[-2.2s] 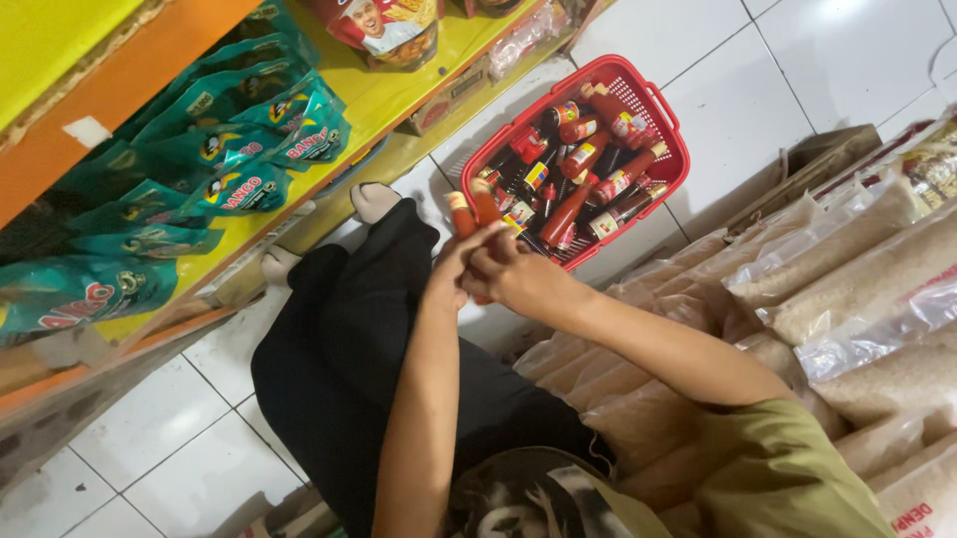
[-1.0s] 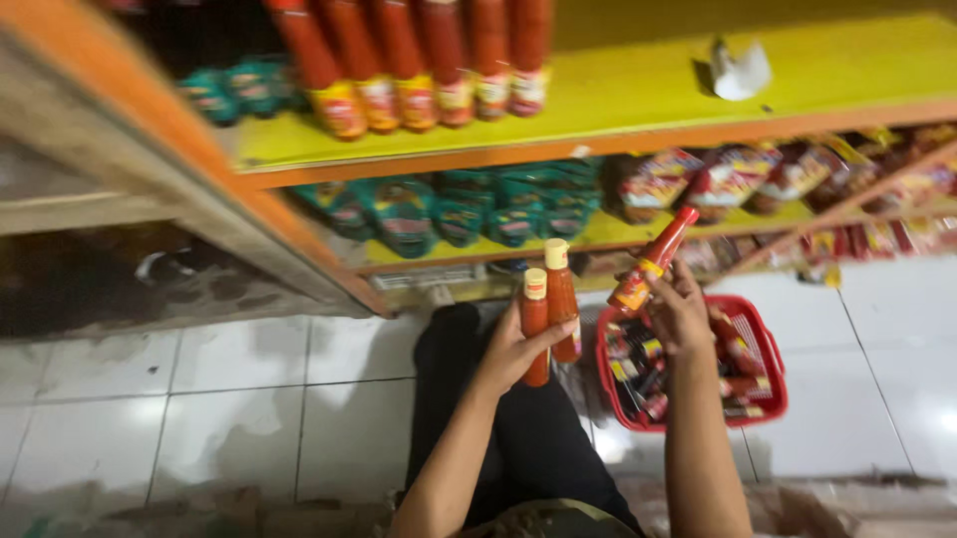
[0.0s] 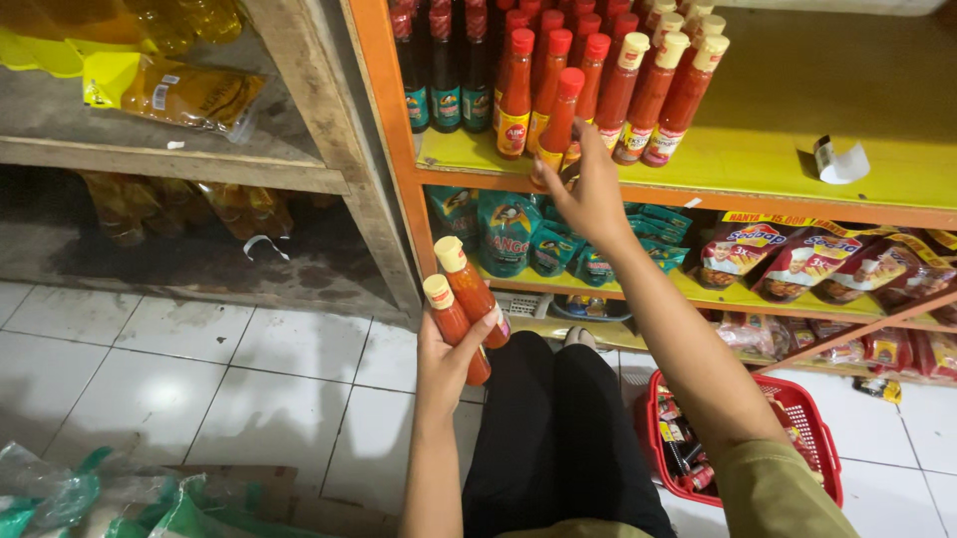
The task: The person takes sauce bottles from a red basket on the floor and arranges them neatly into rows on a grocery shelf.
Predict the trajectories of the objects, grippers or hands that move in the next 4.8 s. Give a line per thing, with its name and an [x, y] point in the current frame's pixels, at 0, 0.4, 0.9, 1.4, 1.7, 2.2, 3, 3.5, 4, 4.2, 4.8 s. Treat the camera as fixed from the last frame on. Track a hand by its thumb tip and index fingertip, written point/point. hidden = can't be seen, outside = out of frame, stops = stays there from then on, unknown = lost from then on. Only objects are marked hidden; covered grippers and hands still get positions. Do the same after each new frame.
red-capped chili sauce bottle: [558, 129] [603, 130] [561, 123] [646, 77] [637, 84] [784, 70] [652, 115] [611, 105] [624, 95] stops
cream-capped sauce bottle, pink label: [474, 293] [479, 293] [490, 289] [468, 289] [529, 281] [566, 287] [575, 290] [563, 289] [572, 281] [609, 270] [793, 123]
cream-capped sauce bottle, yellow label: [456, 329] [460, 330] [470, 325] [451, 324] [504, 315] [539, 321] [544, 321] [534, 323] [542, 313] [574, 301] [656, 223]
cream-capped sauce bottle, pink label: [618, 93] [618, 93] [618, 93] [618, 93] [621, 111] [742, 111] [723, 86] [728, 99] stops
left hand: [491, 315]/[471, 284] [498, 316]/[478, 281] [506, 314]/[485, 283] [485, 311]/[465, 283] [543, 307]/[524, 275] [579, 315]/[561, 278] [587, 318]/[569, 282] [577, 319]/[557, 281] [582, 310]/[568, 277] [609, 303]/[595, 259] [689, 221]/[672, 180]
right hand: [541, 165]/[569, 117] [571, 160]/[598, 125] [539, 127]/[550, 109] [630, 80]/[658, 26] [621, 91]/[634, 42] [759, 65]/[795, 31] [641, 89]/[675, 83] [616, 77]/[627, 28] [616, 185]/[609, 179] [618, 293]/[610, 262] [766, 137]/[801, 129]

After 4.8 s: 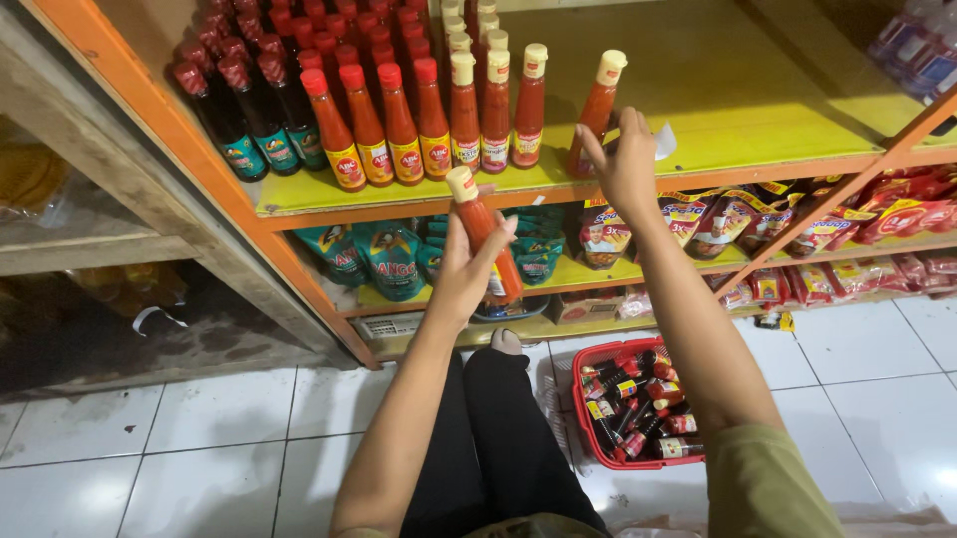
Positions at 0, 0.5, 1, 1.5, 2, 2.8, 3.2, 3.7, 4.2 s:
cream-capped sauce bottle, pink label: [595, 117] [584, 114] [584, 114] [584, 114] [584, 114] [573, 113] [519, 84] [509, 79] [502, 67]
cream-capped sauce bottle, yellow label: [484, 236] [492, 271] [491, 271] [483, 274] [481, 273] [506, 293] [508, 292] [505, 291] [491, 294]
cream-capped sauce bottle, pink label: [529, 108] [529, 108] [515, 79] [499, 55] [501, 53] [503, 30] stops
left hand: [509, 228]/[492, 192] [509, 271]/[503, 223] [510, 274]/[505, 230] [497, 281]/[494, 241] [494, 280]/[489, 241] [523, 292]/[514, 246] [523, 295]/[515, 250] [523, 293]/[516, 253] [508, 295]/[502, 257]
right hand: [578, 133]/[605, 121] [569, 154]/[607, 143] [517, 129]/[525, 107] [494, 103]/[509, 85] [509, 113]/[519, 102] [552, 169]/[562, 142] [507, 141]/[526, 120] [504, 132]/[518, 110] [502, 126]/[514, 104]

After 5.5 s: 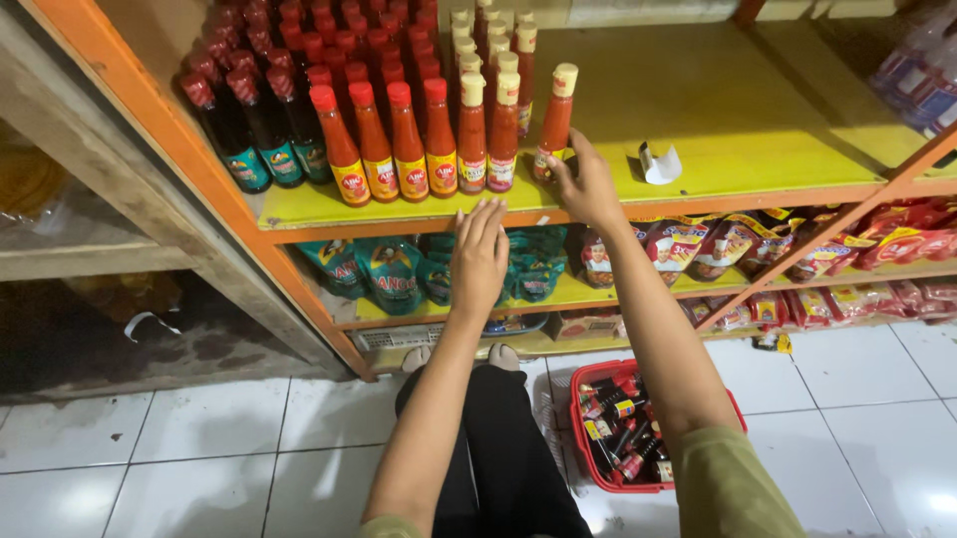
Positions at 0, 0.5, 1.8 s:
cream-capped sauce bottle, yellow label: [555, 126] [539, 109] [532, 112]
right hand: [551, 159]/[561, 123] [523, 158]/[545, 145] [537, 157]/[549, 138]

